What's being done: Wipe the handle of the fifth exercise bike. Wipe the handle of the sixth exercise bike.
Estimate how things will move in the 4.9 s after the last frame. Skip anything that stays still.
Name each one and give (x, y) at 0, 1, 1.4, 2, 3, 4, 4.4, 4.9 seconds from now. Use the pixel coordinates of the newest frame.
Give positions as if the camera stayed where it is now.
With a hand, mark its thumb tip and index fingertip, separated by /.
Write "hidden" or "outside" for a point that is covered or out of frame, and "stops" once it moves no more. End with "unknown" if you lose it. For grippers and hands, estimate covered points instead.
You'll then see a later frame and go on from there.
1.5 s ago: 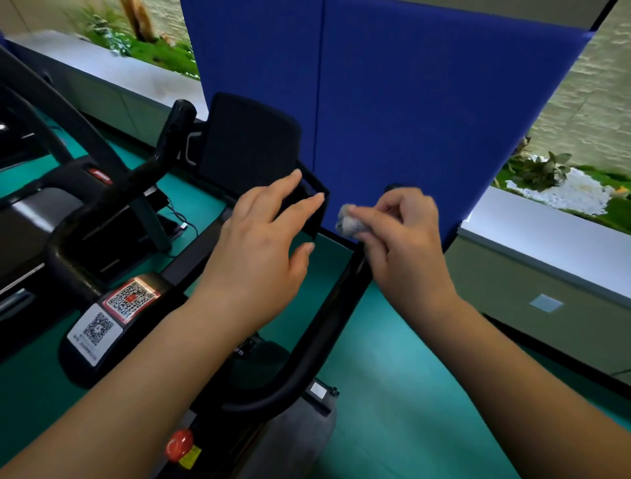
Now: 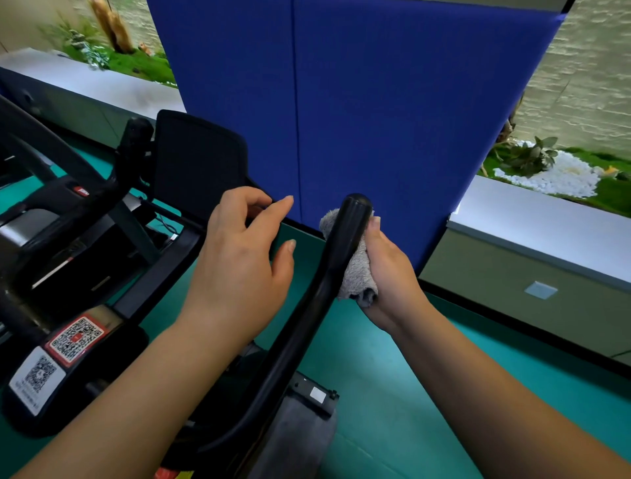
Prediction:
small grey cleaning cloth: (355, 267) (313, 410) (393, 373) (491, 414) (504, 245) (364, 150) (305, 154) (242, 158)
left hand: (286, 241)/(281, 196) (287, 264)/(274, 198) (318, 311)/(316, 260) (398, 386)/(407, 356) (435, 268)/(428, 247) (337, 187)/(325, 184) (291, 189)/(278, 190) (233, 192)/(216, 193)
right hand: (370, 213)/(333, 228) (308, 362)/(310, 395) (381, 346)/(374, 325) (479, 377)/(480, 371) (495, 225)/(491, 224) (354, 140)/(350, 141) (294, 148)/(291, 150) (230, 155)/(227, 156)

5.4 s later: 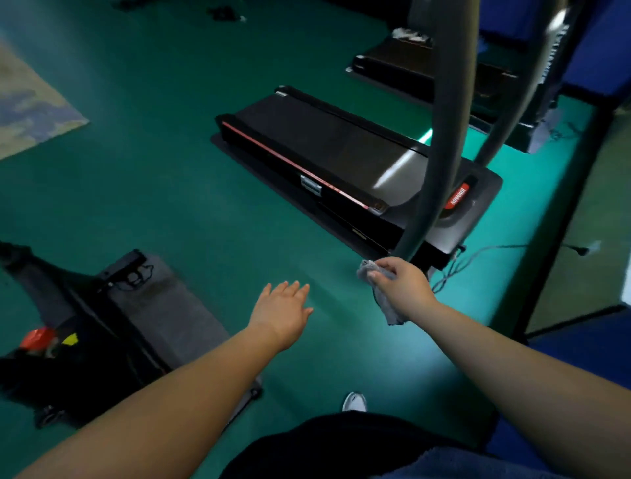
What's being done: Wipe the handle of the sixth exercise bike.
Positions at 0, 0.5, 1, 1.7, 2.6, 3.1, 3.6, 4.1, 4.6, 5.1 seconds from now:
small grey cleaning cloth: (382, 291) (304, 233) (257, 196) (149, 179) outside outside outside outside outside outside
left hand: (311, 303)/(306, 278) (249, 279)/(237, 262) (208, 246)/(193, 237) (141, 241)/(116, 248) (31, 272)/outside (65, 252)/(51, 278) (8, 248)/outside outside outside outside
right hand: (370, 270)/(372, 266) (290, 223)/(290, 219) (241, 188)/(241, 187) (136, 181)/(134, 182) outside outside outside outside outside outside

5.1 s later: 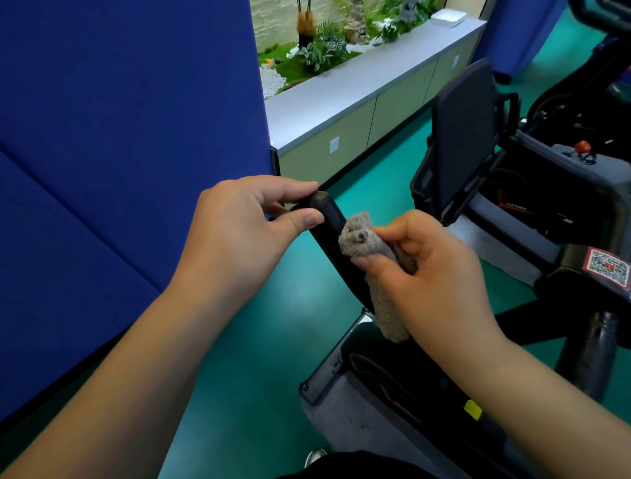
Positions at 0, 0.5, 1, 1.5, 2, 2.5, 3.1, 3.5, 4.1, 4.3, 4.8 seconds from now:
small grey cleaning cloth: (373, 267) (373, 253) (368, 247) (353, 237) (386, 295) (409, 316) (465, 358) (493, 371) (568, 417) (589, 368) (603, 350)
left hand: (320, 211)/(324, 181) (321, 210)/(324, 185) (323, 210)/(323, 184) (319, 208)/(320, 180) (353, 254)/(351, 224) (363, 294)/(361, 260) (384, 290)/(372, 264) (430, 321)/(421, 300) (510, 369)/(497, 345) (527, 378)/(516, 358) (534, 379)/(495, 356)
right hand: (352, 252)/(372, 247) (359, 215)/(342, 222) (353, 213)/(339, 214) (336, 227)/(339, 192) (375, 292)/(363, 264) (383, 306)/(382, 286) (438, 359)/(431, 332) (462, 373)/(455, 341) (571, 414)/(537, 385) (582, 375)/(574, 342) (596, 365)/(590, 322)

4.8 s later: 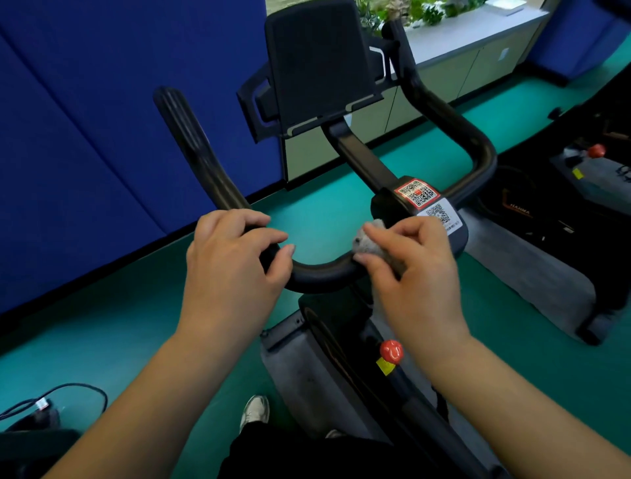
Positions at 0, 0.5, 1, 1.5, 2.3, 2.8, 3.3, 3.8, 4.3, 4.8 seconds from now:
small grey cleaning cloth: (371, 245) (381, 245) (371, 244) (374, 222) (331, 279) (293, 258) (243, 198) (198, 140) (225, 197) (278, 263)
left hand: (290, 244)/(284, 234) (289, 241)/(284, 234) (290, 243)/(287, 241) (272, 243)/(273, 232) (243, 230)/(252, 213) (225, 207)/(231, 187) (175, 146)/(172, 106) (161, 121)/(165, 81) (181, 142)/(179, 103) (240, 204)/(246, 190)
right hand: (360, 254)/(369, 223) (384, 252)/(387, 227) (377, 245)/(377, 223) (374, 221)/(372, 224) (294, 243)/(300, 245) (271, 216)/(271, 220) (219, 156)/(222, 151) (190, 90)/(186, 89) (217, 172)/(213, 151) (265, 239)/(257, 218)

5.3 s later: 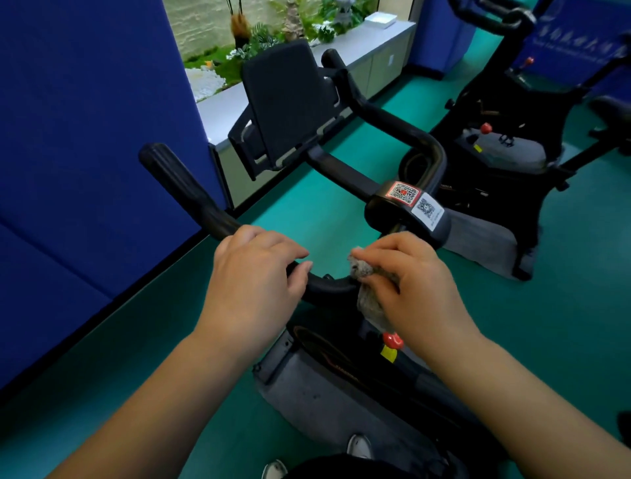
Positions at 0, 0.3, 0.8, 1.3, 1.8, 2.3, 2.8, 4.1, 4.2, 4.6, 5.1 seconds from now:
small grey cleaning cloth: (367, 286) (408, 286) (387, 282) (396, 273) (386, 283) (320, 332) (284, 362) (314, 330) (309, 320) (335, 323) (294, 306)
left hand: (308, 259)/(306, 252) (307, 260)/(308, 255) (318, 263)/(320, 263) (317, 267)/(320, 270) (315, 269)/(318, 273) (301, 266)/(304, 261) (280, 333)/(288, 332) (299, 307)/(293, 297) (288, 300)/(278, 283) (306, 300)/(303, 284) (270, 286)/(265, 270)
right hand: (365, 276)/(354, 252) (418, 258)/(425, 239) (405, 258)/(406, 258) (411, 252)/(417, 253) (403, 260)/(408, 260) (341, 302)/(350, 306) (285, 343)/(308, 343) (297, 268)/(275, 250) (298, 270)/(275, 251) (298, 267)/(278, 251) (282, 254)/(268, 236)

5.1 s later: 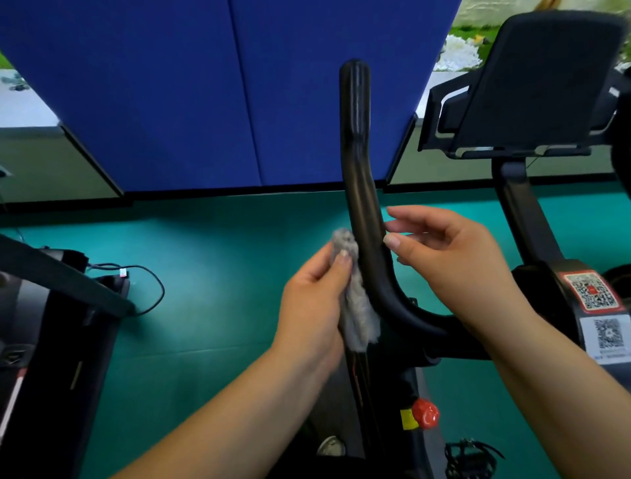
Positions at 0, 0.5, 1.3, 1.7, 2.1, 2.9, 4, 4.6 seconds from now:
small grey cleaning cloth: (355, 291) (344, 208) (350, 183) (342, 221) (341, 216) (354, 58) (363, 125) (380, 146)
left hand: (350, 256)/(359, 240) (347, 193)/(335, 165) (341, 192)/(348, 158) (341, 198)/(338, 176) (341, 190)/(352, 180) (348, 57)/(372, 35) (358, 137)/(374, 116) (367, 141)/(398, 135)
right hand: (383, 238)/(385, 212) (380, 229)/(378, 203) (396, 219)/(385, 197) (375, 194)/(377, 174) (364, 194)/(373, 171) (364, 192)/(376, 177) (395, 202)/(390, 183) (413, 214)/(407, 188)

